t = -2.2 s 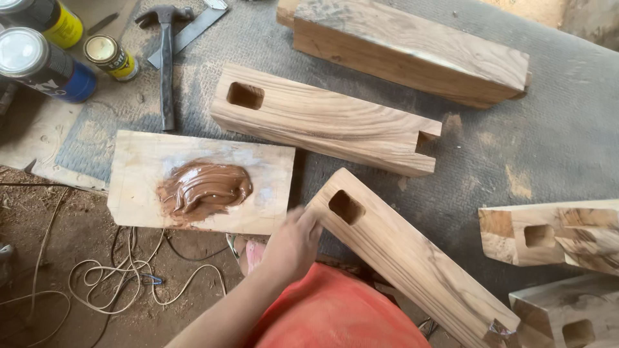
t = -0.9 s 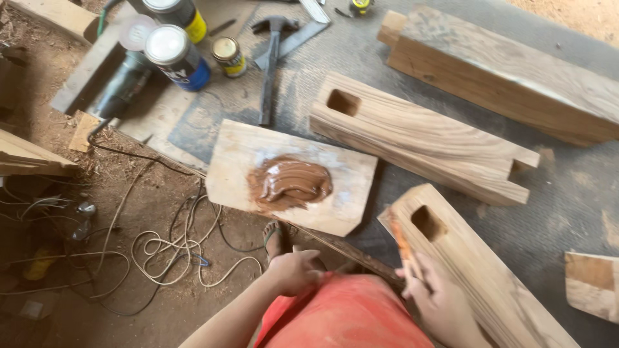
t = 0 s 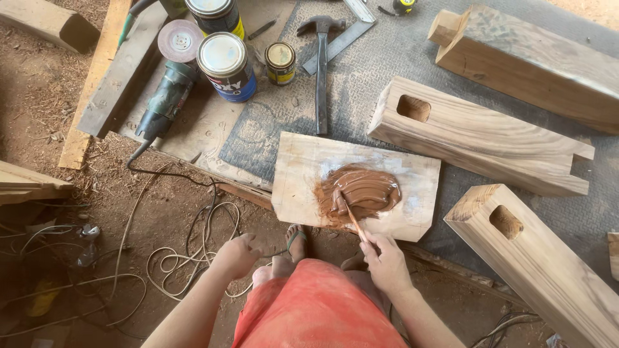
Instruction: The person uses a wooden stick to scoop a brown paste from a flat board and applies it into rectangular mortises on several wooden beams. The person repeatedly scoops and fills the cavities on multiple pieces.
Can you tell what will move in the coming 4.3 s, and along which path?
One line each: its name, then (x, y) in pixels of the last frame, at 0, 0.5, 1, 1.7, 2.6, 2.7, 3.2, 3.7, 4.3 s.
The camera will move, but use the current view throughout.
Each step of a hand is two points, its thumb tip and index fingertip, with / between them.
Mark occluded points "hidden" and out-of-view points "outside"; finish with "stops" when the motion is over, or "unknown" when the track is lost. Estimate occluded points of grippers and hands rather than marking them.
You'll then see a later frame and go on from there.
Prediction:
wooden stick applicator: (354, 220) (352, 237) (408, 237) (548, 251) (544, 213) (548, 210) (546, 215) (543, 219) (550, 212)
left hand: (260, 251)/(250, 233) (255, 252)/(247, 237) (250, 231)/(242, 225) (243, 196)/(229, 204) (225, 191)/(219, 199) (226, 191)/(220, 199) (227, 190)/(231, 197) stops
right hand: (364, 244)/(367, 234) (365, 239)/(355, 238) (429, 269)/(423, 250) (564, 282)/(566, 270) (570, 217)/(568, 221) (577, 215)/(572, 220) (568, 220)/(568, 225) (574, 226)/(563, 229) (592, 216)/(580, 222)

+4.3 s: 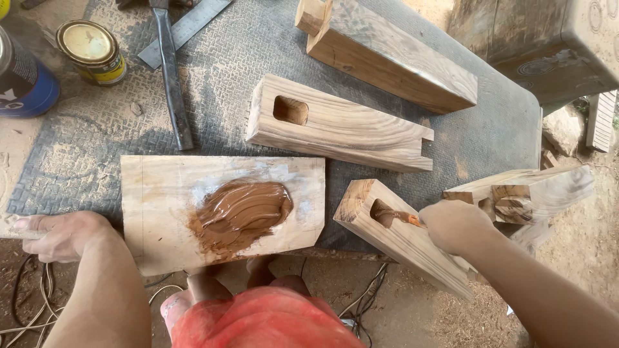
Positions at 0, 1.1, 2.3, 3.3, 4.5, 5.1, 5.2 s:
wooden stick applicator: (410, 219) (400, 209) (397, 218) (389, 218) (380, 218) (378, 218) (377, 214)
wooden beam with mortise and notched end: (408, 240) (408, 240) (396, 228) (398, 224) (397, 229) (397, 228) (397, 223)
left hand: (22, 227)/(28, 240) (27, 223)/(38, 234) (352, 218)/(341, 204) (344, 228)/(335, 208) (345, 226)/(334, 202) stops
right hand: (439, 225)/(429, 226) (419, 215)/(409, 210) (423, 233)/(415, 224) (414, 221)/(410, 217) (393, 224)/(392, 219) (399, 221)/(398, 218) (396, 218)/(394, 215)

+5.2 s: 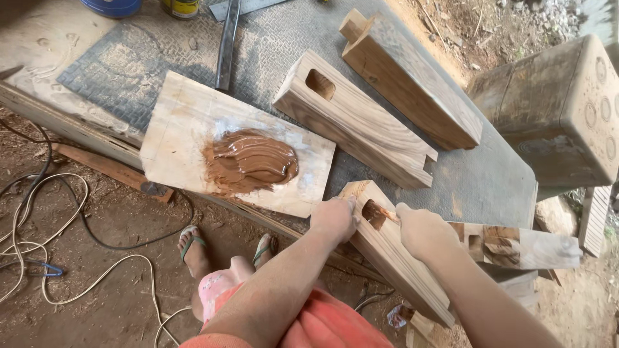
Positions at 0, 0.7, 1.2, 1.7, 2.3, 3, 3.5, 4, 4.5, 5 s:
wooden stick applicator: (390, 216) (383, 205) hidden hidden (390, 247) (356, 237) (365, 239) (340, 257) (223, 179) (192, 180)
wooden beam with mortise and notched end: (402, 255) (400, 258) (398, 263) (400, 281) (389, 277) stops
left hand: (357, 219)/(351, 199) (358, 219)/(351, 196) (355, 219)/(349, 198) (352, 230)/(341, 216) (301, 278)/(290, 256) (304, 255)/(321, 211) (305, 274)/(329, 237) (208, 221)/(225, 208) (114, 165)/(93, 129) (123, 158)/(115, 136)
right hand: (408, 222)/(406, 221) (403, 215)/(402, 211) (401, 227)/(400, 219) (409, 233)/(407, 227) (408, 269)/(405, 259) (346, 246)/(352, 247) (367, 251)/(362, 246) (352, 272)/(328, 262) (227, 216)/(236, 196) (194, 202)/(194, 190)

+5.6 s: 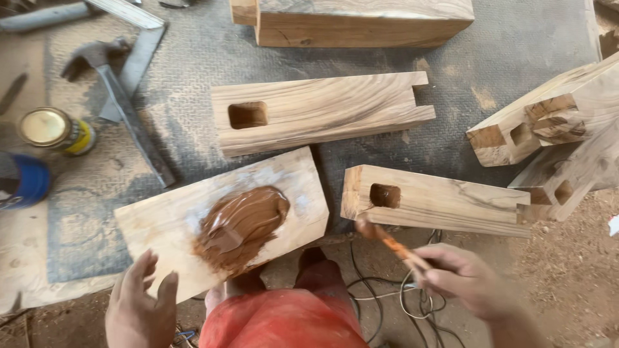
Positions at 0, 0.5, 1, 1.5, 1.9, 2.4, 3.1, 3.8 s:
wooden stick applicator: (397, 247) (402, 220) (402, 209) (404, 208) (395, 207) (410, 201) (397, 198) (399, 201)
wooden beam with mortise and notched end: (437, 202) (437, 215) (436, 214) (434, 213) (437, 212) (433, 214) (438, 205) (426, 211)
left hand: (179, 274)/(150, 250) (370, 244)/(345, 189) (376, 235)/(353, 187) (376, 232)/(354, 185) (376, 230)/(355, 182) (375, 229)/(354, 181) (379, 222)/(357, 175) (367, 225)/(348, 174)
right hand: (420, 274)/(407, 265) (424, 246)/(412, 226) (424, 227)/(425, 224) (438, 224)/(425, 215) (418, 225)/(405, 219) (442, 210)/(431, 210) (415, 207)/(416, 209) (422, 206)/(417, 211)

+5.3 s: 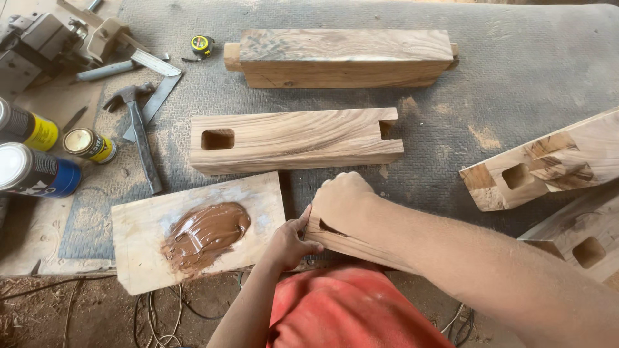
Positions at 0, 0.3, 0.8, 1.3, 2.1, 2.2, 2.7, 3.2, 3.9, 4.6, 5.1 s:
wooden stick applicator: hidden hidden hidden hidden hidden hidden hidden hidden (240, 253) (224, 260) (381, 239)
wooden beam with mortise and notched end: (392, 246) (392, 245) (391, 244) (395, 250) (391, 256) (392, 258) (391, 254) (388, 257) (390, 230) stops
left hand: (321, 251)/(306, 206) (319, 250)/(304, 207) (316, 247)/(301, 211) (316, 248)/(302, 215) (314, 250)/(301, 218) (314, 249)/(304, 219) (313, 251)/(300, 217) (311, 253)/(297, 223) (197, 313)/(177, 293) (196, 327)/(191, 313) (254, 311)/(254, 304)
right hand: (328, 217)/(329, 208) (338, 216)/(341, 205) (338, 199)/(339, 199) (332, 212)/(336, 211) (321, 243)/(331, 233) (317, 244)/(327, 233) (336, 222)/(340, 217) (335, 205)/(341, 206) (261, 270)/(258, 256) (247, 274)/(242, 265) (400, 261)/(391, 246)

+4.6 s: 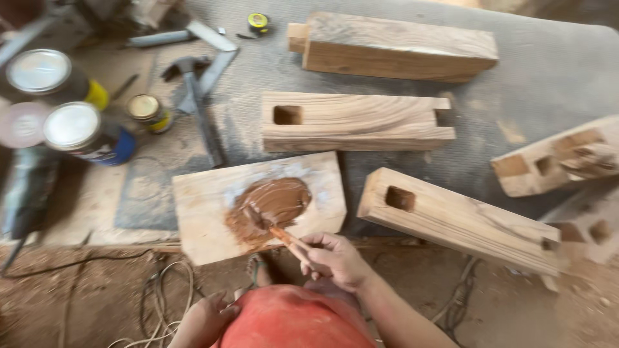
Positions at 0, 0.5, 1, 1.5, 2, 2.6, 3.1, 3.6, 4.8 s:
wooden stick applicator: (287, 239) (436, 227) (425, 201) (410, 183) (430, 189) (428, 199) (413, 192) (397, 185) (429, 222)
left hand: (237, 307)/(227, 294) (298, 292)/(294, 286) (310, 283)/(306, 279) (309, 287)/(306, 285) (311, 284)/(307, 279) (314, 286)/(308, 282) (311, 287)/(306, 282) (312, 289)/(307, 285) (307, 288)/(300, 280)
right hand: (313, 253)/(303, 245) (456, 246)/(444, 233) (444, 206)/(432, 199) (431, 181)/(427, 182) (470, 195)/(452, 193) (454, 194)/(444, 198) (419, 173)/(419, 172) (422, 188)/(424, 185) (461, 234)/(452, 230)

